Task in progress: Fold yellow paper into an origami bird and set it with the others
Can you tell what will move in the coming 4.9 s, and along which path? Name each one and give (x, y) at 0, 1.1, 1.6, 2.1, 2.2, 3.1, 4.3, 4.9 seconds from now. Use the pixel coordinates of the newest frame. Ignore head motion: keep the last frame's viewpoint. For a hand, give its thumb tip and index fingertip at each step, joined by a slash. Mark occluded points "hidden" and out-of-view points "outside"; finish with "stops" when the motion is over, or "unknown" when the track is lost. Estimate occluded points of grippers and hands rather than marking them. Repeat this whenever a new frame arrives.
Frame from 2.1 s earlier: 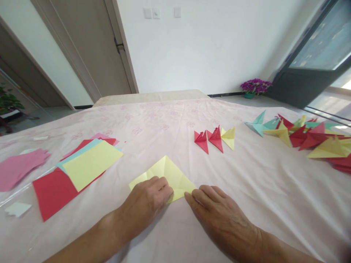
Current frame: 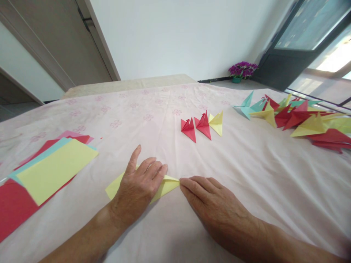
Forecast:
left hand: (162, 174)/(167, 168) (164, 185)/(170, 181) (165, 186)/(169, 182) (161, 184)/(166, 179) (154, 183)/(161, 178) (135, 189)/(150, 178) (164, 206)/(168, 177) (156, 203)/(156, 176)
right hand: (197, 202)/(181, 192) (200, 202)/(183, 195) (198, 201)/(183, 194) (193, 199)/(180, 188) (193, 199)/(180, 188) (195, 198)/(178, 186) (192, 196)/(184, 191) (190, 196)/(170, 181)

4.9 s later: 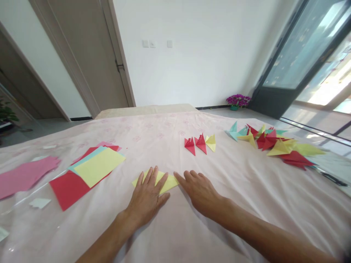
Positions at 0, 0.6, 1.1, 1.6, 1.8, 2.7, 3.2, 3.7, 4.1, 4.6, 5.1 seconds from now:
yellow origami paper: (156, 182) (159, 183) (159, 184) (159, 189) (163, 184) (172, 196) (172, 197) (165, 197) (161, 197) stops
left hand: (167, 192)/(167, 174) (164, 194)/(161, 175) (153, 195)/(154, 189) (174, 223)/(181, 216) (161, 199)/(167, 187) (157, 193)/(160, 180) (158, 197)/(162, 181) (153, 187)/(158, 178) (151, 186)/(155, 174) (148, 182)/(153, 174) (148, 182)/(153, 173)
right hand: (190, 188)/(177, 177) (196, 192)/(186, 180) (187, 180)/(187, 184) (181, 178)/(179, 177) (178, 171)/(179, 176) (180, 180)/(187, 163) (177, 180)/(172, 176) (180, 188)/(165, 182) (174, 194)/(159, 183) (174, 198)/(161, 186) (174, 196)/(161, 184)

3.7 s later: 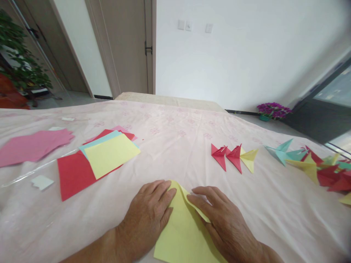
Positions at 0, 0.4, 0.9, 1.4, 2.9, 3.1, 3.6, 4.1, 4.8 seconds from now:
left hand: (170, 205)/(178, 194) (168, 201)/(174, 186) (164, 194)/(172, 184) (165, 194)/(171, 184) (165, 192)/(174, 182) stops
right hand: (208, 220)/(187, 202) (200, 228)/(181, 204) (199, 234)/(182, 209) (200, 231)/(183, 206) (201, 219)/(186, 203) (204, 212)/(190, 199) (208, 210)/(192, 202) (210, 214)/(195, 205) (209, 212)/(195, 203)

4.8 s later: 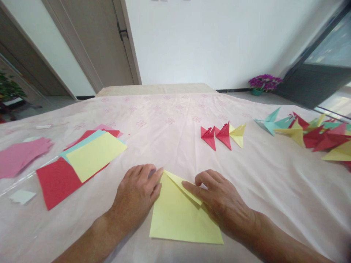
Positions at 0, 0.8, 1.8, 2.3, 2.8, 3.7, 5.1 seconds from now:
yellow origami paper: (180, 210) (180, 210) (186, 211) (183, 211) (180, 208) (184, 217) (177, 205)
left hand: (156, 182)/(163, 170) (155, 182)/(163, 171) (177, 174)/(171, 177) (173, 175)/(172, 159) (160, 166)/(165, 153) (179, 201)/(182, 176) (186, 246)/(188, 245)
right hand: (198, 192)/(184, 186) (196, 197)/(186, 193) (200, 212)/(195, 205) (210, 220)/(200, 207) (211, 225)/(198, 207) (216, 219)/(204, 219) (224, 232)/(215, 228)

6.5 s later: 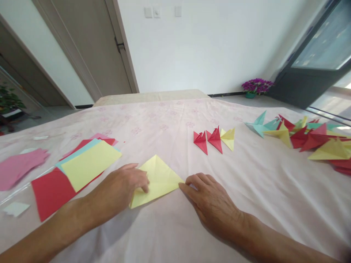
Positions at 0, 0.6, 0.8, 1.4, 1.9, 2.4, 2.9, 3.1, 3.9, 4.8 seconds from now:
yellow origami paper: (155, 182) (155, 190) (154, 192) (148, 191) (148, 190) (150, 181) stops
left hand: (136, 183)/(147, 193) (172, 178)/(171, 168) (170, 171)/(167, 171) (167, 184)/(169, 184) (166, 182)/(168, 185) (165, 174)/(169, 175) (166, 177)/(172, 172) (165, 180)/(172, 174) (167, 185)/(173, 179) (155, 165)/(160, 167)

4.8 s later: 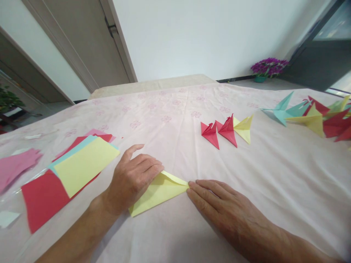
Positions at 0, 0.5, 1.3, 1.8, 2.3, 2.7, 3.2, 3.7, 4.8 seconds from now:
yellow origami paper: (152, 189) (153, 189) (153, 190) (154, 188) (154, 188) (155, 186) (150, 187) (146, 189) (152, 204)
left hand: (157, 166)/(164, 169) (156, 163)/(158, 169) (152, 179)/(163, 175) (151, 180)/(160, 175) (151, 188)/(157, 184) (161, 180)/(161, 182) (171, 203)/(179, 179) (173, 209)/(177, 181) (141, 220)/(142, 217)
right hand: (210, 203)/(186, 196) (210, 204)/(187, 195) (206, 206)/(186, 194) (211, 204)/(187, 195) (212, 204)/(188, 196) (204, 208)/(188, 196) (205, 209)/(189, 198) (193, 203)/(180, 189) (180, 197)/(173, 174)

